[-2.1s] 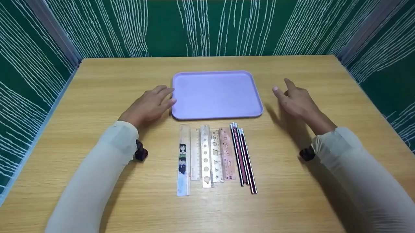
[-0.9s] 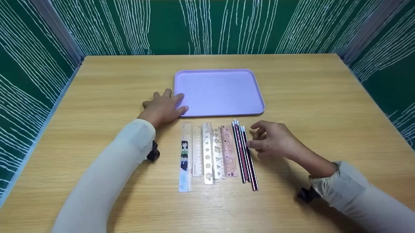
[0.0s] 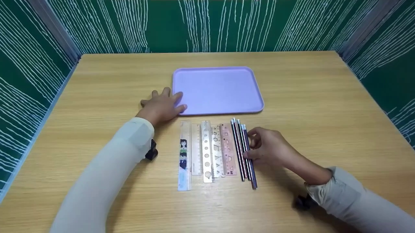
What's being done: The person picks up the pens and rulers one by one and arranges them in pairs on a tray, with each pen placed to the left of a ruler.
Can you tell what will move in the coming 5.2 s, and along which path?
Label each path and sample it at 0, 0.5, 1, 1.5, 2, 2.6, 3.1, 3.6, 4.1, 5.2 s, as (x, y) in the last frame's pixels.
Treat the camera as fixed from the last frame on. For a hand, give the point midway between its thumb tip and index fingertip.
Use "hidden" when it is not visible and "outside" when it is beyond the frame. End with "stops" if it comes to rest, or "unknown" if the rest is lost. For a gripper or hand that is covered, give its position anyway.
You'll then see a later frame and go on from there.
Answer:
blue striped pencil: (250, 156) (253, 155) (255, 147) (250, 135) (244, 127) (235, 118) (228, 109) (217, 103) (207, 97) (195, 90)
right hand: (253, 145) (256, 144) (257, 138) (254, 126) (250, 122) (241, 112) (234, 103) (224, 97) (214, 92) (202, 84)

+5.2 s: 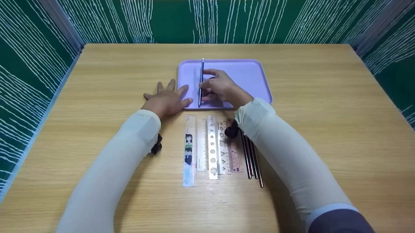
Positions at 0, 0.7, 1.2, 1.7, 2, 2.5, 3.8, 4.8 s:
blue striped pencil: (201, 83) (195, 84) stops
right hand: (208, 77) (203, 79) (200, 84) (200, 84) (205, 83) (216, 88) (240, 122) (241, 127)

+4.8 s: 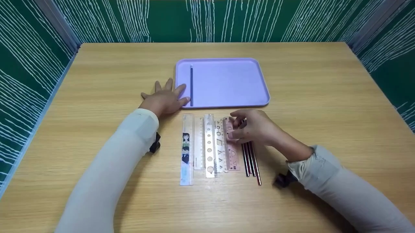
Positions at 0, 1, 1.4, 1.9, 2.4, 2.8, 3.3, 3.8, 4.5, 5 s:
pink transparent ruler: (232, 144) (231, 144) (231, 147) (231, 145) (231, 141) (229, 142) (231, 135) (232, 133) (229, 127) (229, 125)
right hand: (239, 125) (241, 129) (241, 130) (242, 127) (241, 122) (239, 121) (240, 112) (243, 113) (240, 117) (238, 114)

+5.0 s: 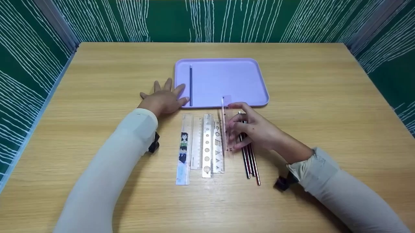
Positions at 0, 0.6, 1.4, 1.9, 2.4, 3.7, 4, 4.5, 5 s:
pink transparent ruler: (228, 124) (227, 117) (219, 108) (216, 103) (213, 97) (204, 85) (205, 84) (200, 84) (198, 84)
right hand: (237, 114) (237, 107) (230, 99) (226, 93) (224, 86) (215, 76) (215, 75) (212, 77) (212, 78)

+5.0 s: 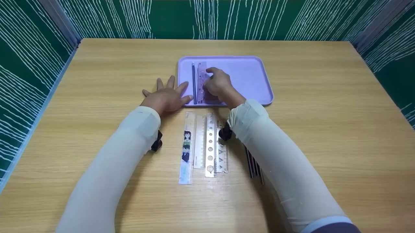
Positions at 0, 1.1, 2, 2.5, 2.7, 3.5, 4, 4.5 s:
right hand: (216, 76) (213, 77) (212, 78) (218, 78) (222, 76) (241, 88) (256, 101) (259, 113)

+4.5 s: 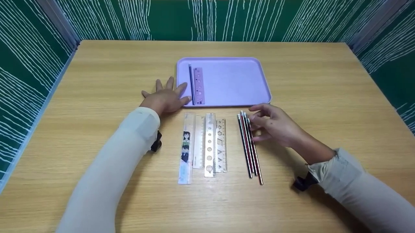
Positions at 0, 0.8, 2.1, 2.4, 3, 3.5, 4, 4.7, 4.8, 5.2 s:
right hand: (257, 113) (259, 120) (255, 130) (256, 131) (257, 128) (257, 129) (259, 128) stops

